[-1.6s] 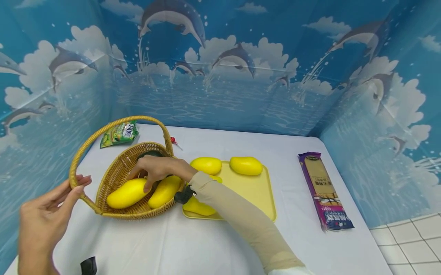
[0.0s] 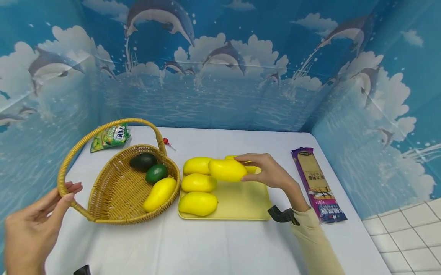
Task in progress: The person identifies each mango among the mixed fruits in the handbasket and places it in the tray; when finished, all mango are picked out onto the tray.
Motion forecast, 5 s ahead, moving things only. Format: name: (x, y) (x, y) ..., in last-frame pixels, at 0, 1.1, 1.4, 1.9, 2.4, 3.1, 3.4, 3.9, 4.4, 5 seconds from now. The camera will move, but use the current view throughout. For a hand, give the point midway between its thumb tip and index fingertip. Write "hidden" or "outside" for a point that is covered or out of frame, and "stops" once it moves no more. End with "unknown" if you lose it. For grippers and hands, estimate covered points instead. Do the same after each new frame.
yellow mango: (227, 170) (242, 181) (241, 180) (242, 182) stops
yellow mango: (160, 194) (160, 194) (160, 194) (160, 194) (160, 194) (160, 194) (145, 203) (140, 205) (139, 204) (137, 202)
right hand: (244, 170) (260, 180) (260, 180) (260, 180) (260, 172) (179, 186) (155, 203) (144, 187) (146, 196) (147, 195)

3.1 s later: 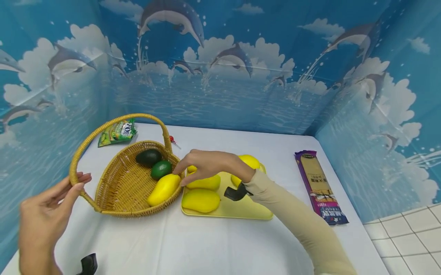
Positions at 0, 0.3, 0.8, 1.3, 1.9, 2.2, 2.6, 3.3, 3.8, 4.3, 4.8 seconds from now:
yellow mango: (164, 189) (151, 196) (145, 198) (144, 198) (143, 195) (150, 188) (171, 179) (234, 181) (245, 192) (246, 198) (247, 199)
right hand: (184, 181) (160, 198) (149, 182) (151, 191) (152, 190) (159, 183) (184, 176) (246, 182) (257, 193) (257, 200) (257, 201)

